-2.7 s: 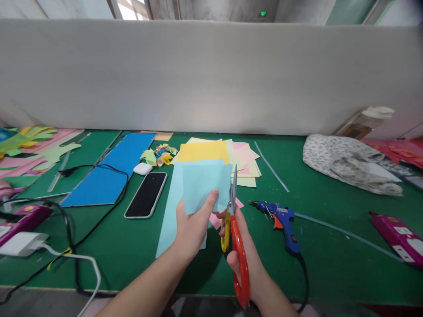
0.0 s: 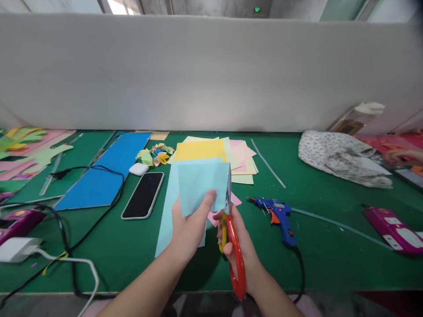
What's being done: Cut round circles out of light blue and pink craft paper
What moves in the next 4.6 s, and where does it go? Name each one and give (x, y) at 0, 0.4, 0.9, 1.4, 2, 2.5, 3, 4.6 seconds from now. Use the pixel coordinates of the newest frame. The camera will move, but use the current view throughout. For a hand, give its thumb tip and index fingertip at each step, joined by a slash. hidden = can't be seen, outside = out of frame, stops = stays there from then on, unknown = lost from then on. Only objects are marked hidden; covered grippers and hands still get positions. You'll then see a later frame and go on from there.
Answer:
small light blue paper piece: (203, 187) (202, 186) (201, 184) (198, 181) (194, 177) (190, 172) (190, 171) (206, 183)
left hand: (215, 190)/(208, 189) (214, 189)/(207, 190) (208, 189)/(199, 188) (206, 187)/(195, 181) (201, 183)/(191, 177) (196, 181)/(183, 171) (195, 180)/(182, 168) (216, 194)/(195, 169)
right hand: (232, 248)/(222, 202) (229, 240)/(221, 202) (230, 236)/(222, 201) (226, 237)/(221, 202) (221, 233)/(219, 204) unknown

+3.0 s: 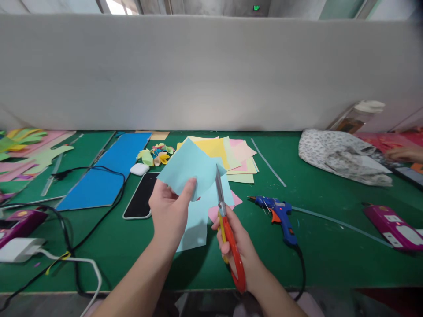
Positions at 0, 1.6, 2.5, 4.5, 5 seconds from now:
small light blue paper piece: (189, 170) (205, 182) (202, 178) (194, 176) (200, 181)
left hand: (195, 179)/(181, 167) (216, 193)/(195, 169) (212, 187)/(190, 161) (204, 185)/(197, 187) (212, 194)/(206, 188)
right hand: (217, 236)/(218, 206) (241, 259)/(221, 201) (236, 223)/(219, 223) (214, 243)/(219, 207) (223, 267)/(219, 207)

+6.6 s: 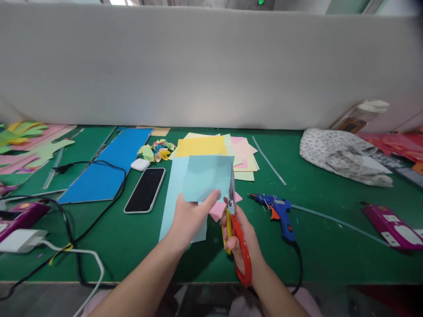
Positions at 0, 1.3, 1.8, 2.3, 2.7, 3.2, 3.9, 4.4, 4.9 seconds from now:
small light blue paper piece: (208, 179) (201, 170) (206, 177) (208, 175) (209, 174) (208, 172) (218, 177) (217, 175) (210, 176)
left hand: (219, 189)/(215, 188) (208, 183)/(208, 194) (220, 193)/(219, 197) (220, 193)/(222, 198) (218, 190)/(219, 198) (211, 189)/(213, 195) (216, 194)/(215, 203) (215, 192)/(214, 202) (210, 186)/(208, 199)

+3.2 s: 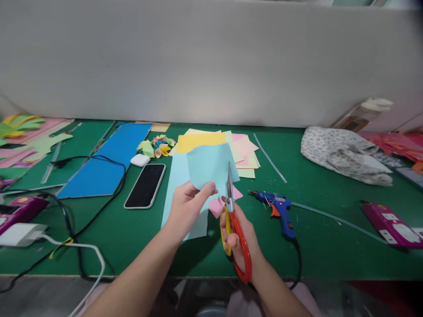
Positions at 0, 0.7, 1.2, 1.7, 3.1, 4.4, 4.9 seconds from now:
small light blue paper piece: (210, 168) (220, 173) (219, 172) (212, 172) (201, 174) (200, 171) (209, 180)
left hand: (213, 185)/(215, 191) (217, 190)/(217, 199) (217, 189)/(216, 198) (212, 182)/(210, 195) (211, 180)/(210, 179) (206, 180)/(204, 186) (220, 189)/(220, 190)
right hand: (230, 221)/(219, 205) (239, 236)/(226, 196) (240, 230)/(226, 197) (237, 217)/(220, 203) (225, 238)/(216, 203) (227, 247)/(216, 203) (238, 251)/(219, 199)

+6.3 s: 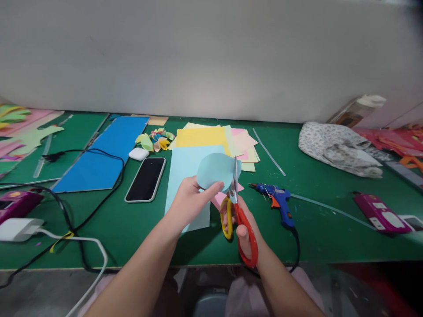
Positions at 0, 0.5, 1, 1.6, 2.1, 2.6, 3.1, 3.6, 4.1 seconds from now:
left hand: (223, 183)/(221, 188) (223, 184)/(221, 191) (221, 178)/(218, 186) (219, 181)/(216, 188) (218, 181)/(213, 190) (212, 177)/(207, 189) (220, 179)/(214, 190) (218, 179)/(210, 192) (210, 174)/(202, 189)

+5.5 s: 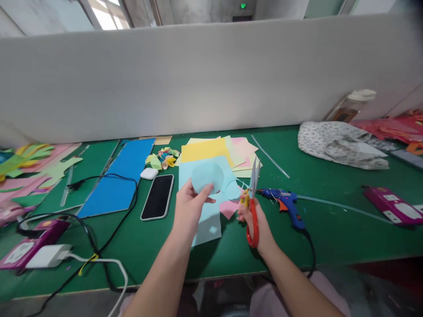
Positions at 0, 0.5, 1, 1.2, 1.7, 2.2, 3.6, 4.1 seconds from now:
scissors with red and yellow handles: (252, 203) (257, 206) (255, 207) (249, 209) (243, 216) (242, 216) (240, 219) (238, 219)
small light blue paper piece: (208, 178) (223, 184) (216, 181) (217, 181) (219, 186) (211, 182) stops
left hand: (214, 184)/(209, 178) (221, 184)/(221, 191) (223, 185)/(217, 181) (223, 186)/(218, 182) (230, 190)/(227, 188) (213, 181)/(213, 189) (224, 189)/(220, 186) (222, 188)/(218, 183)
right hand: (241, 203)/(241, 197) (251, 206)/(241, 199) (249, 205)/(240, 199) (241, 210)/(236, 200) (232, 219)/(229, 208) (232, 219)/(227, 207) (228, 220)/(224, 209) (226, 223)/(223, 212)

